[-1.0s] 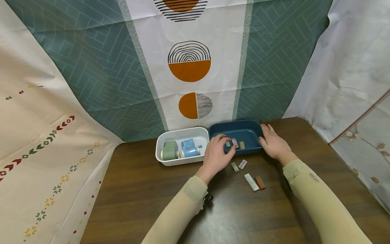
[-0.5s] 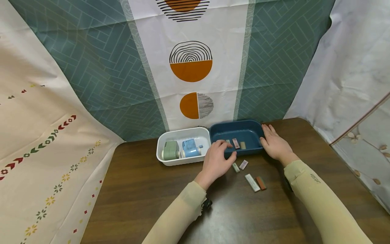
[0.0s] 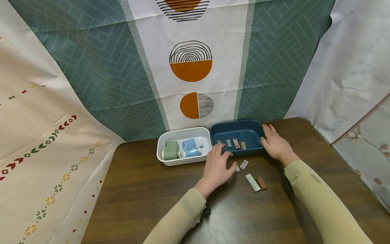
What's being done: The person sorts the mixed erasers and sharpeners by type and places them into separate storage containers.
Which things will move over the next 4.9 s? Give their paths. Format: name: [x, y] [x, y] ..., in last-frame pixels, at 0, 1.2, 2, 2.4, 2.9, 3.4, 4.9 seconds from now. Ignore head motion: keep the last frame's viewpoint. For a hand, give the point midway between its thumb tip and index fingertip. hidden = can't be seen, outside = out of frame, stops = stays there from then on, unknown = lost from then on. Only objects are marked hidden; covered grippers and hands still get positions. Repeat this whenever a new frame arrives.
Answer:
small pale green eraser: [238, 169] [238, 169] [238, 170] [237, 169] [235, 165] [231, 160] [223, 136]
left hand: [232, 160] [235, 171] [235, 172] [234, 172] [233, 169] [230, 163] [221, 136]

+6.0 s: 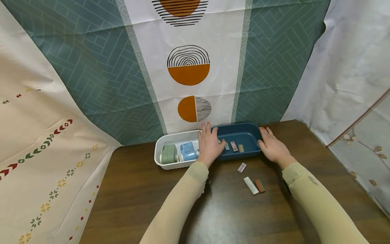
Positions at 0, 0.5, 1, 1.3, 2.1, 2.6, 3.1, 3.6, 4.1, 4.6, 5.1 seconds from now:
left hand: [219, 134] [220, 132] [222, 136] [224, 140] [230, 161] [238, 177] [247, 184] [249, 187] stops

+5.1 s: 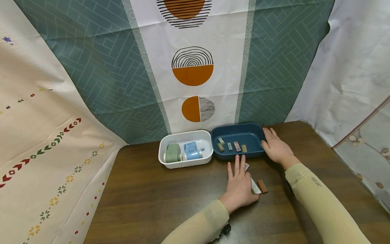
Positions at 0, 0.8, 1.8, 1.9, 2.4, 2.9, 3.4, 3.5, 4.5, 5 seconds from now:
long white eraser: [255, 186] [254, 182] [250, 173] [250, 171] [245, 162] [241, 158] [241, 152] [241, 150] [245, 141] [248, 143]
left hand: [253, 187] [252, 183] [249, 176] [248, 174] [243, 163] [240, 158] [239, 152] [240, 151] [244, 140] [248, 137]

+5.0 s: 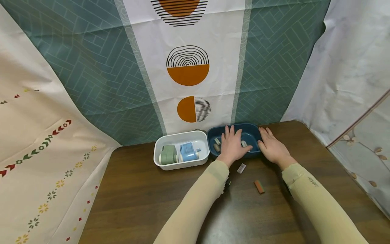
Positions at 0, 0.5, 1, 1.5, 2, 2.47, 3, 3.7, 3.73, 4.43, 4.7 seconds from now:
left hand: [245, 138] [239, 138] [241, 144] [241, 150] [246, 162] [250, 172] [257, 183] [260, 190] stops

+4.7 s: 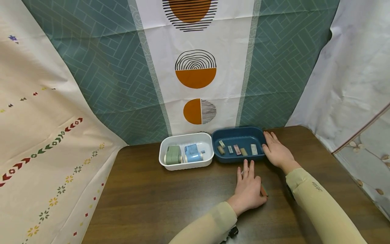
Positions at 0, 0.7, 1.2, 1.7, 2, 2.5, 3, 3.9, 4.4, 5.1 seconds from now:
orange-brown eraser: [264, 190] [263, 190] [263, 185] [263, 183] [262, 179] [257, 168] [245, 154] [237, 146] [237, 143] [247, 142]
left hand: [262, 193] [263, 192] [262, 186] [261, 185] [261, 180] [256, 169] [244, 155] [235, 146] [236, 144] [246, 142]

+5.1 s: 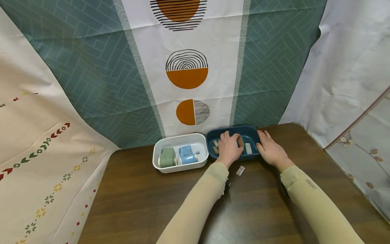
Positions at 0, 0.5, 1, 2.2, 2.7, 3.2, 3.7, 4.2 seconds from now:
left hand: [240, 141] [235, 140] [233, 142] [241, 160] [241, 169] [239, 172] stops

